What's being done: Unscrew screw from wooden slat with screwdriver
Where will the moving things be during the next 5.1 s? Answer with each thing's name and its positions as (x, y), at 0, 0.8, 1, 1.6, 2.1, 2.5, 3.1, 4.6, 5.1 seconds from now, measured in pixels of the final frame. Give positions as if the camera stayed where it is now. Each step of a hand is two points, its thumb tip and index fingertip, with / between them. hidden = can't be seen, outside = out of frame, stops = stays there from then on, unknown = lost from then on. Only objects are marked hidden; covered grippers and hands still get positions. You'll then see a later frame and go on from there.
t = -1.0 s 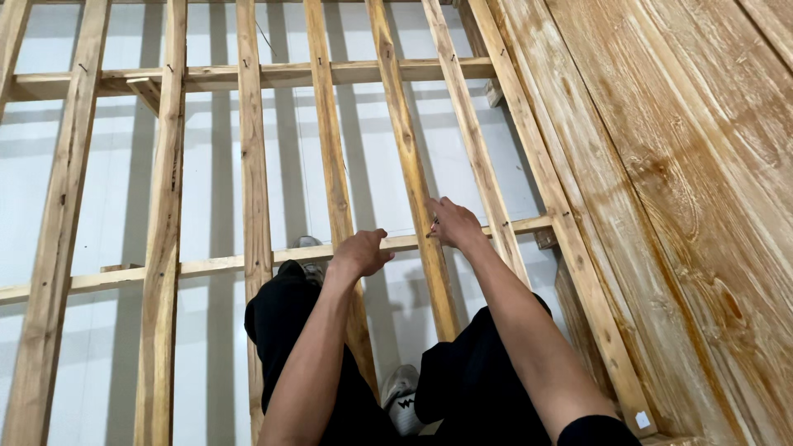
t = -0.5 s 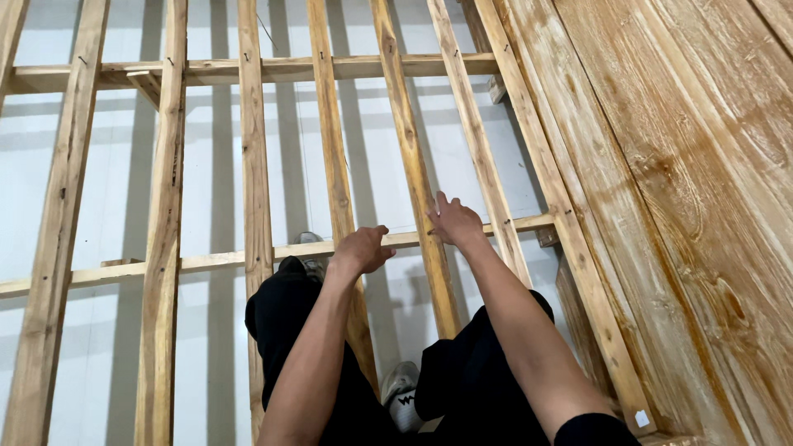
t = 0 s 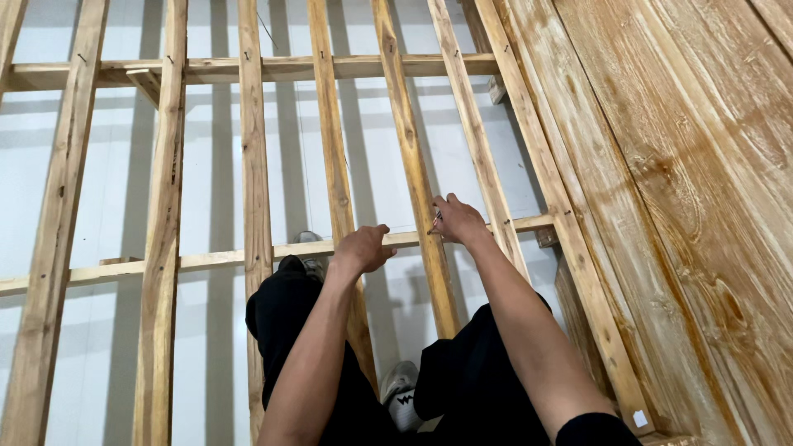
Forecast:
red and white handled screwdriver: (439, 217) (429, 212) (392, 218) (338, 223) (341, 225) (353, 248) (357, 299) (344, 274) (345, 272)
left hand: (393, 252)/(386, 233) (423, 230)/(416, 224) (399, 225)/(407, 222) (341, 222)/(348, 222) (342, 221)/(350, 223) (358, 249)/(360, 247) (339, 292)/(333, 278) (173, 352)/(131, 358) (169, 349)/(130, 346)
right hand: (438, 221)/(435, 205) (439, 228)/(449, 219) (394, 252)/(402, 235) (447, 305)/(449, 310) (459, 294)/(467, 294) (387, 275)/(388, 260) (349, 314)/(352, 311) (333, 274)/(333, 280) (334, 275)/(335, 282)

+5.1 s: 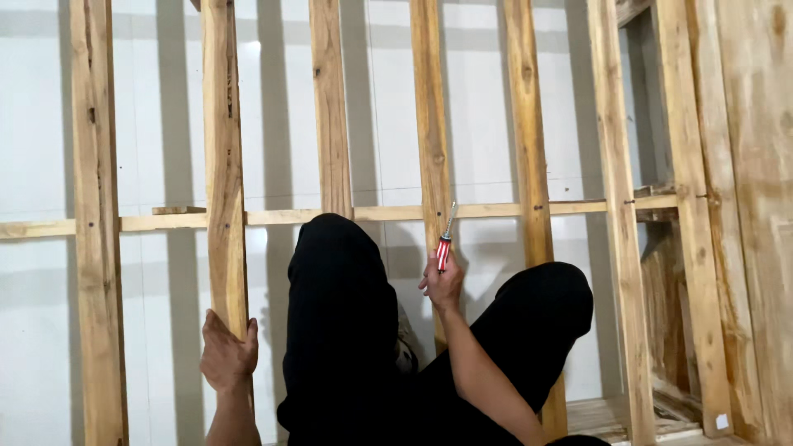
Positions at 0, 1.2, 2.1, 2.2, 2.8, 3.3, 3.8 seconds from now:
red and white handled screwdriver: (444, 249) (476, 217) (469, 225) (468, 222) (471, 213) (465, 226) (464, 216)
left hand: (251, 321)/(208, 313) (251, 322)/(206, 313) (256, 323)/(213, 314) (257, 316)/(208, 303) (421, 241)/(427, 232) (408, 246)/(408, 243) (410, 247)/(409, 244)
right hand: (432, 252)/(430, 258) (480, 217)/(491, 213) (463, 234)/(468, 223) (466, 234)/(468, 217) (461, 218)/(476, 207) (455, 235)/(470, 222) (457, 219)/(473, 207)

